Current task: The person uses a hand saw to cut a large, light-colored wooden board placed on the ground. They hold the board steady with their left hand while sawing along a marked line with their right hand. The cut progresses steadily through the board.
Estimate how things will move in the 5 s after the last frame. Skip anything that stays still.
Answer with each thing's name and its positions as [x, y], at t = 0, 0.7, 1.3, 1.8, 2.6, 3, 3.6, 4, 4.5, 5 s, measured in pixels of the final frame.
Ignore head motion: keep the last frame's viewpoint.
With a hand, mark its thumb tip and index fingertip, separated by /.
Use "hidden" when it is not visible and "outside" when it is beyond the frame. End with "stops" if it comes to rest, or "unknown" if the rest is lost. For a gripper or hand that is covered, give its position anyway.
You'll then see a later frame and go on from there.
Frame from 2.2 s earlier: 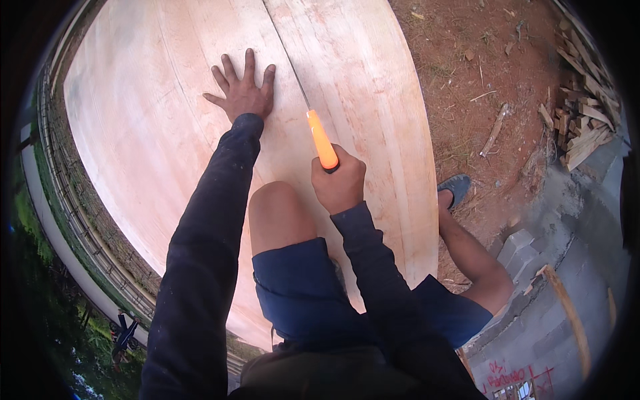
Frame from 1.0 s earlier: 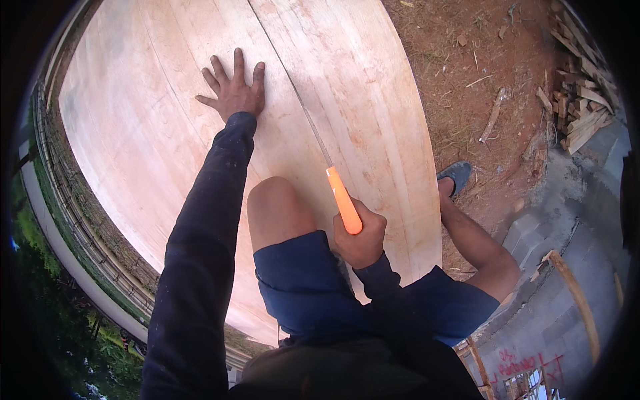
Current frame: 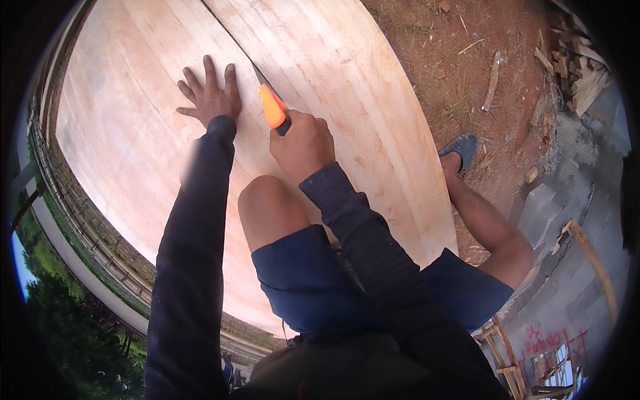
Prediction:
hand saw with orange handle: [266, 94] [296, 157] [322, 194] [307, 149] [358, 229] [340, 206] [350, 223] [294, 129] [290, 108] [298, 123]
right hand: [280, 134]/[287, 128] [312, 196]/[313, 173] [337, 229]/[335, 212] [322, 187]/[322, 182] [370, 267]/[368, 259] [351, 239]/[349, 228] [360, 256]/[359, 245] [315, 170]/[318, 169] [309, 148]/[314, 154] [315, 158]/[320, 163]

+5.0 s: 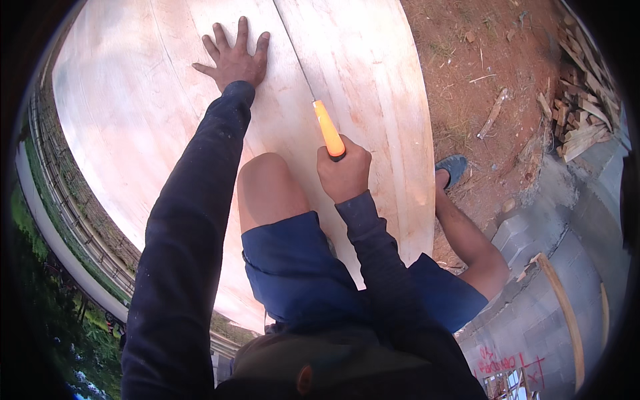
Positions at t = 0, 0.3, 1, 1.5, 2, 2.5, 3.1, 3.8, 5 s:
hand saw with orange handle: [321, 110] [360, 246] [350, 199] [364, 248] [361, 243] [358, 230] [364, 250] [355, 214] [337, 159]
right hand: [329, 147]/[333, 152] [365, 278]/[364, 267] [354, 234]/[353, 223] [367, 275]/[367, 265] [365, 271]/[364, 263] [361, 260]/[360, 251] [369, 278]/[368, 269] [359, 245]/[359, 238] [341, 194]/[343, 196]

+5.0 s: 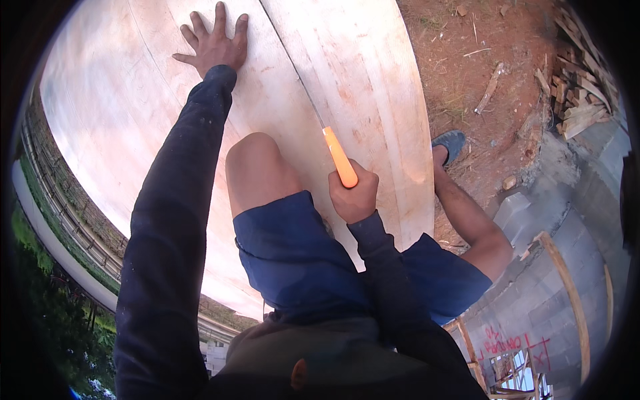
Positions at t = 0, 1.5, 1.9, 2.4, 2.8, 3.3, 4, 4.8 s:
hand saw with orange handle: [330, 136] [367, 231] [341, 165] [334, 141] [328, 130] [345, 167] [324, 126] [372, 254]
right hand: [336, 172]/[338, 175] [366, 247]/[364, 239] [348, 206]/[349, 200] [342, 183]/[343, 185] [339, 177]/[340, 176] [351, 203]/[352, 201] [328, 163]/[336, 176] [369, 274]/[372, 270]

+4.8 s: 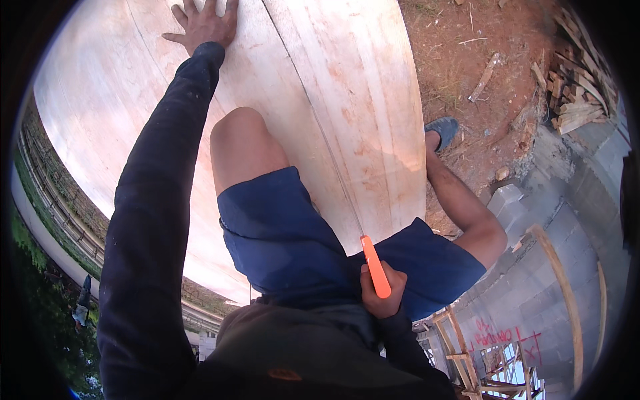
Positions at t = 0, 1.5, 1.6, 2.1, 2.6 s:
hand saw with orange handle: [363, 236] [348, 204] [363, 240] [347, 190] [343, 189]
right hand: [359, 257]/[363, 253] [347, 233]/[353, 233] [359, 262]/[363, 261] [346, 211]/[350, 217] [342, 209]/[344, 213]

